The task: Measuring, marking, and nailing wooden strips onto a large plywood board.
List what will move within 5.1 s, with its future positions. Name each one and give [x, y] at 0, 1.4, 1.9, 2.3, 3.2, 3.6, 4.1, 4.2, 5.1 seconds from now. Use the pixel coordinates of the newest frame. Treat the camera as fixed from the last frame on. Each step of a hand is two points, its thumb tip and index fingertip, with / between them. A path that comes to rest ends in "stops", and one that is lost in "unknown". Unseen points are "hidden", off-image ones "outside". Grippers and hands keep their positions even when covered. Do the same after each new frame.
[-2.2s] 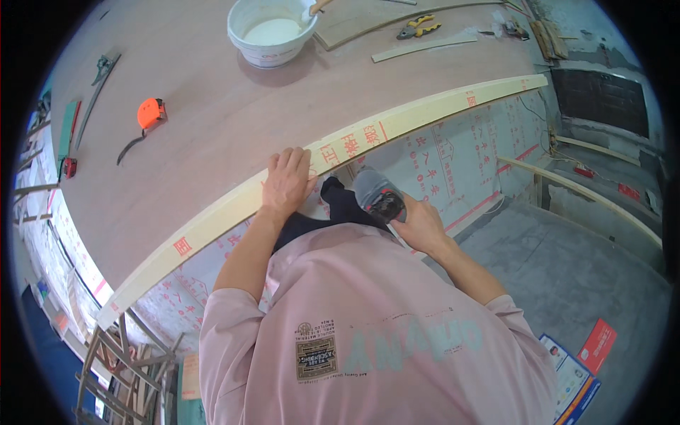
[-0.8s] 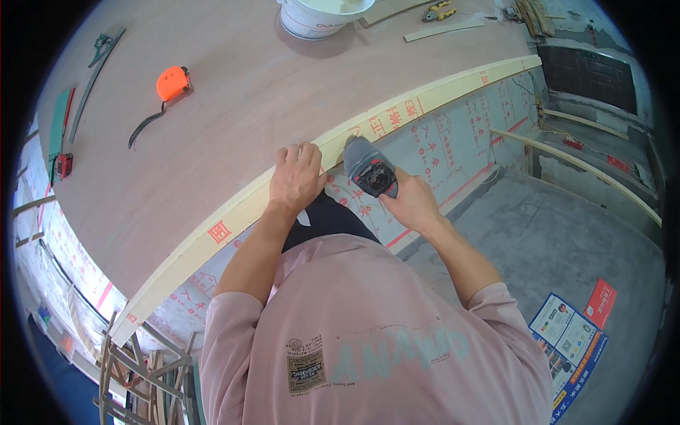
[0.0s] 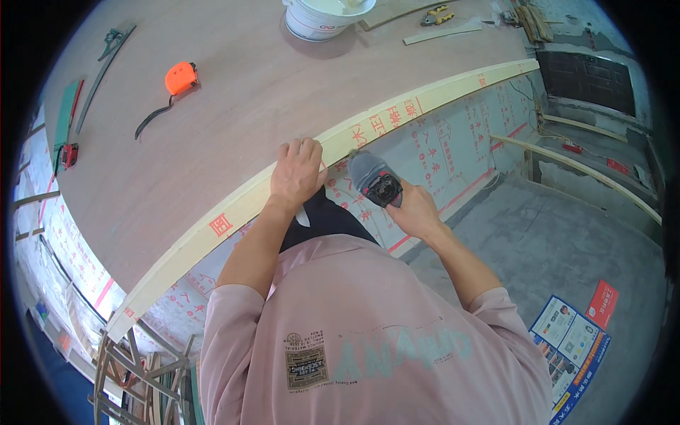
gray pneumatic nail gun: [376, 181] [331, 206] [353, 212] [335, 211] [289, 219] [291, 225] [301, 240] [297, 241] [256, 244]
long wooden strip with red print: [316, 151] [320, 153] [319, 154] [321, 150] [314, 157] [313, 156] [310, 160] [307, 164] [302, 163]
left hand: [322, 172]/[317, 145] [287, 195]/[278, 172] [259, 212]/[247, 188] [251, 219]/[240, 196] [242, 228]/[232, 203] [242, 226]/[233, 202] [225, 240]/[212, 218] [219, 242]/[205, 223] [223, 242]/[213, 230]
right hand: [386, 205]/[390, 184] [347, 224]/[354, 207] [366, 231]/[369, 210] [342, 241]/[349, 222] [299, 245]/[305, 223] [301, 250]/[308, 229] [305, 266]/[312, 251] [302, 267]/[309, 251] [266, 270]/[272, 245]

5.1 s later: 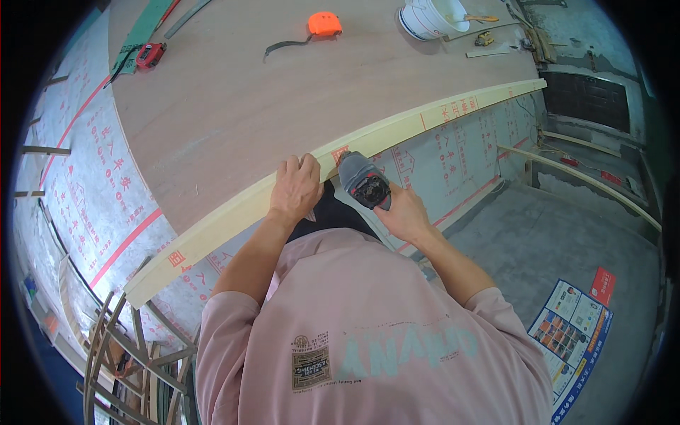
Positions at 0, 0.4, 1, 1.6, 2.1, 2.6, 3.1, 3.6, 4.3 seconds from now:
gray pneumatic nail gun: [364, 183] [363, 192] [385, 204] [375, 214] [363, 263] [372, 255] [381, 244] [373, 251] [375, 250]
long wooden strip with red print: [421, 119] [421, 120] [423, 121] [417, 129] [419, 131] [422, 118] [404, 127] [369, 133] [393, 130]
left hand: [319, 183]/[313, 168] [320, 185]/[314, 164] [279, 203]/[269, 179] [271, 204]/[262, 181] [259, 209]/[255, 177] [171, 265]/[159, 236] [236, 218]/[226, 193] [242, 208]/[237, 184] [244, 208]/[241, 178]
right hand: [373, 207]/[380, 186] [372, 216]/[380, 197] [391, 227]/[395, 208] [367, 241]/[376, 230] [353, 283]/[362, 278] [363, 273]/[369, 266] [377, 264]/[381, 253] [371, 270]/[374, 259] [373, 269]/[377, 257]

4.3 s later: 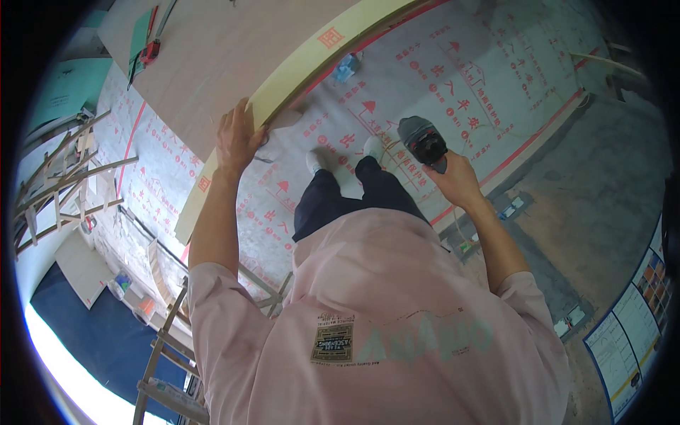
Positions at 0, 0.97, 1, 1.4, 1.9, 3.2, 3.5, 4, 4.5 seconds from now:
gray pneumatic nail gun: [424, 143] [353, 86] [352, 86] [356, 89] [365, 100] [366, 137] [334, 114] [327, 111] [342, 119]
long wooden strip with red print: [389, 5] outside outside outside outside outside outside outside outside
left hand: [263, 126]/[248, 99] [295, 115]/[282, 87] [296, 114]/[282, 87] [299, 117]/[283, 91] [298, 120]/[283, 89] [269, 134]/[255, 111] [271, 140]/[253, 117] stops
right hand: [425, 166]/[430, 153] [342, 111]/[350, 91] [342, 111]/[350, 91] [347, 112]/[350, 90] [360, 122]/[365, 98] [358, 168]/[368, 149] [322, 145]/[330, 123] [314, 140]/[318, 118] [330, 147]/[334, 122]

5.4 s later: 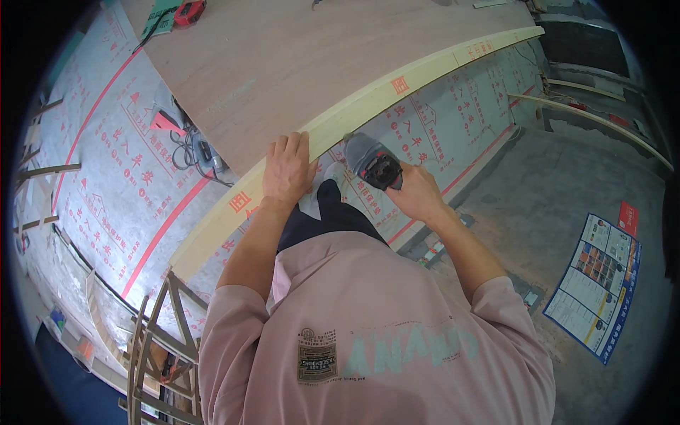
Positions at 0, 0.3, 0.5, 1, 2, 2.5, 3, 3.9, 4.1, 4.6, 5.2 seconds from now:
gray pneumatic nail gun: [374, 163] [407, 196] [417, 250] [395, 282] [400, 225] [401, 218] [392, 217] hidden hidden hidden hidden
long wooden strip with red print: [454, 56] [461, 57] [466, 59] [463, 63] [422, 49] [408, 42] [428, 35] [432, 35] [433, 36] [429, 35] [437, 34]
left hand: [314, 163]/[306, 133] [312, 163]/[304, 134] [305, 160]/[301, 132] [316, 146]/[315, 108] [368, 81]/[357, 57] [348, 77]/[336, 60] [333, 55]/[323, 54] [389, 62]/[376, 46] [388, 63]/[375, 48] [403, 65]/[391, 38] outside
right hand: [385, 187]/[387, 165] [412, 219]/[422, 205] [416, 272]/[423, 264] [398, 302]/[401, 299] [405, 256]/[403, 256] [407, 249]/[407, 251] [400, 249]/[399, 246] [451, 143]/[448, 147] [454, 143]/[452, 146] [468, 161]/[467, 162] [509, 162]/[509, 164]

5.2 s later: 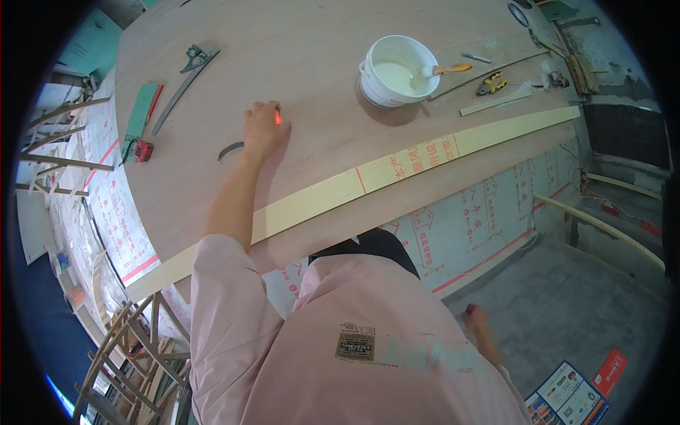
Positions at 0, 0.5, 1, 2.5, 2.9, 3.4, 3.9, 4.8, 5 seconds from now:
long wooden strip with red print: [360, 180] [360, 180] [360, 180] [324, 179] [326, 176] [337, 180] [342, 182] [351, 192] [370, 190]
orange tape measure: [275, 118] [393, 226] [407, 213] [382, 253] [380, 252] [381, 251] [383, 251] [382, 244] [377, 244]
red carpenter pencil: hidden [423, 210] [428, 196] [398, 159] [395, 157] [398, 161] [401, 163] [411, 180] [417, 183]
left hand: [280, 123]/[271, 109] [377, 193]/[395, 198] [381, 195]/[398, 190] [373, 238]/[379, 238] [373, 236]/[376, 237] [375, 239]/[376, 241] [377, 243]/[377, 244] [376, 229]/[380, 236] [371, 228]/[376, 234]
right hand: [463, 307]/[465, 308] [406, 206]/[398, 189] [406, 198]/[397, 196] [394, 156]/[389, 133] [393, 155]/[389, 134] [396, 156]/[395, 142] [398, 156]/[391, 146] [405, 170]/[399, 158] [412, 173]/[401, 163]

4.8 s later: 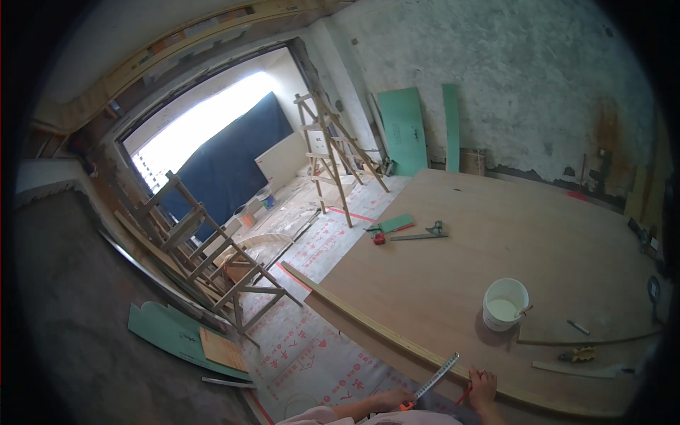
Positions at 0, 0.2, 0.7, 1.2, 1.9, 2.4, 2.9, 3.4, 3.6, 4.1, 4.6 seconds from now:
long wooden strip with red print: [429, 357] [436, 362] [455, 372] [471, 374] [475, 381] [477, 384] [481, 385] stops
orange tape measure: [407, 406] [404, 406] [410, 404] [417, 402] [425, 407] [423, 419] [444, 423] outside [463, 419] stops
red carpenter pencil: [465, 392] [466, 393] [493, 401] [505, 399] [504, 410] [507, 409] stops
left hand: [415, 398]/[411, 405] [414, 398]/[412, 405] [411, 399]/[413, 403] [426, 390]/[427, 398] [435, 392]/[438, 399] [437, 403]/[438, 411] [459, 407]/[458, 417] [469, 411]/[469, 420] [478, 402]/[480, 409] [476, 397]/[477, 405] [478, 393]/[481, 401]
right hand: [469, 384]/[472, 371] [469, 385]/[469, 371] [490, 396]/[494, 385] [501, 395]/[506, 383] [507, 399]/[507, 395] [506, 402]/[509, 390] stops

